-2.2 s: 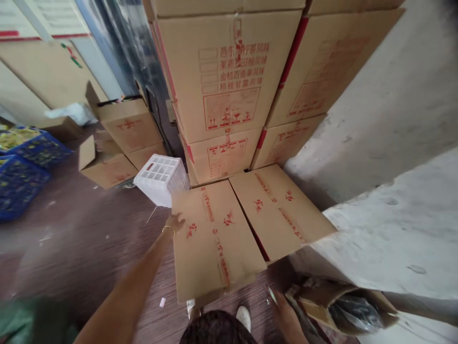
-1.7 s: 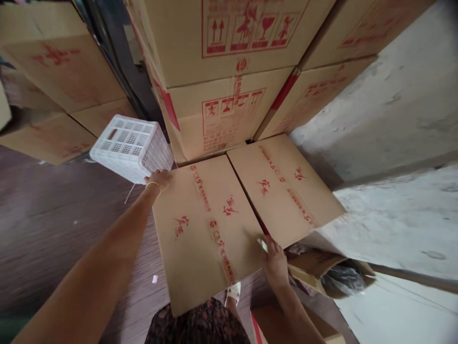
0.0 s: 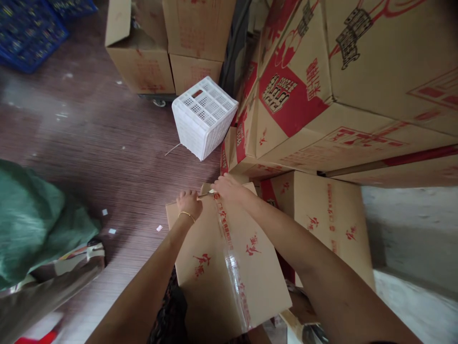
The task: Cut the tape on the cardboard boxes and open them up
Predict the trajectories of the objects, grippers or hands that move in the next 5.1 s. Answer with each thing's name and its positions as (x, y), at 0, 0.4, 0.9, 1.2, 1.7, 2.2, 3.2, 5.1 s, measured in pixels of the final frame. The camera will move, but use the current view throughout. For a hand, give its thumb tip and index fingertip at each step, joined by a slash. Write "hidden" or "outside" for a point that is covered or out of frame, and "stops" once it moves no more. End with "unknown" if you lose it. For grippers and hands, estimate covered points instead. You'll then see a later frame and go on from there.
cardboard box with red printed tape: (228, 260) (228, 260) (226, 259) (216, 249) (224, 227) (234, 234) (235, 240) (221, 260)
small pale utility knife: (210, 192) (219, 188) (226, 202) (261, 236) (266, 324) (262, 311) (265, 312) (215, 194)
left hand: (196, 201)/(197, 198) (193, 201)/(197, 199) (199, 199)/(200, 196) (199, 196)/(199, 191) (221, 207)/(226, 196) (276, 298)/(278, 299) (281, 305)/(273, 303) (200, 200)/(200, 196)
right hand: (216, 187)/(215, 191) (223, 189)/(223, 190) (231, 203)/(231, 204) (263, 241)/(258, 242) (267, 331)/(257, 324) (262, 319)/(254, 312) (264, 321)/(256, 313) (218, 198)/(214, 197)

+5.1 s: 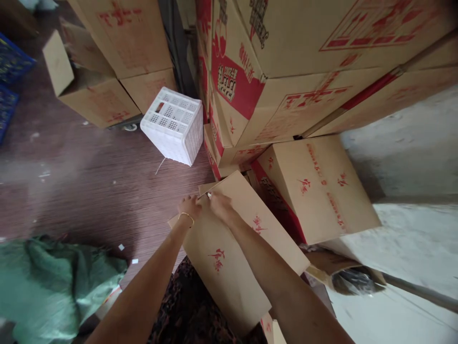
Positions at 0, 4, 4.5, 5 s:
cardboard box with red printed tape: (236, 250) (237, 235) (240, 230) (242, 233)
small pale utility knife: (209, 195) (297, 260) (298, 279) (298, 301)
left hand: (197, 205)/(197, 202) (237, 243)/(234, 238) (245, 245)/(237, 240) (250, 256)/(244, 254)
right hand: (212, 198)/(210, 198) (286, 257)/(278, 255) unknown

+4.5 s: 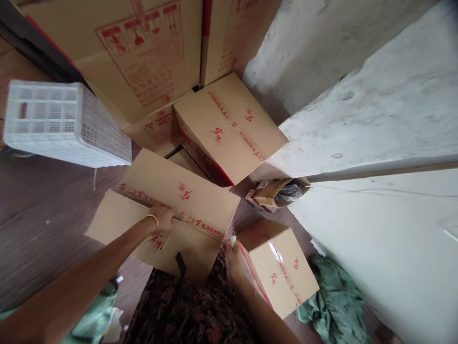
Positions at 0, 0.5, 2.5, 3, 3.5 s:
cardboard box with red printed tape: (168, 212) (165, 215) (174, 234) (169, 251) (163, 252)
small pale utility knife: (226, 226) (228, 243) (231, 166) (233, 169) (233, 169)
left hand: (175, 223)/(171, 222) (178, 231)/(176, 232) (172, 308)/(154, 305) outside unknown

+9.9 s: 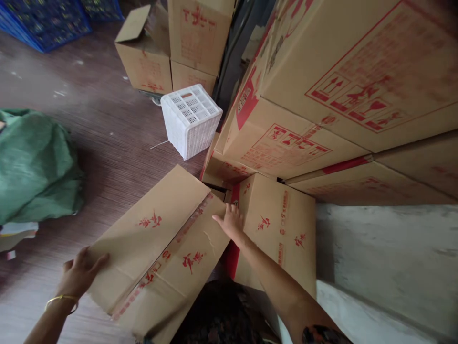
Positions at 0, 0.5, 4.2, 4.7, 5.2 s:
cardboard box with red printed tape: (161, 253) (164, 250) (152, 259) (138, 243) (162, 249)
right hand: (214, 214)/(226, 204) (215, 221)/(227, 208) outside/(224, 327) (194, 273)/(202, 267) (205, 267)/(216, 255)

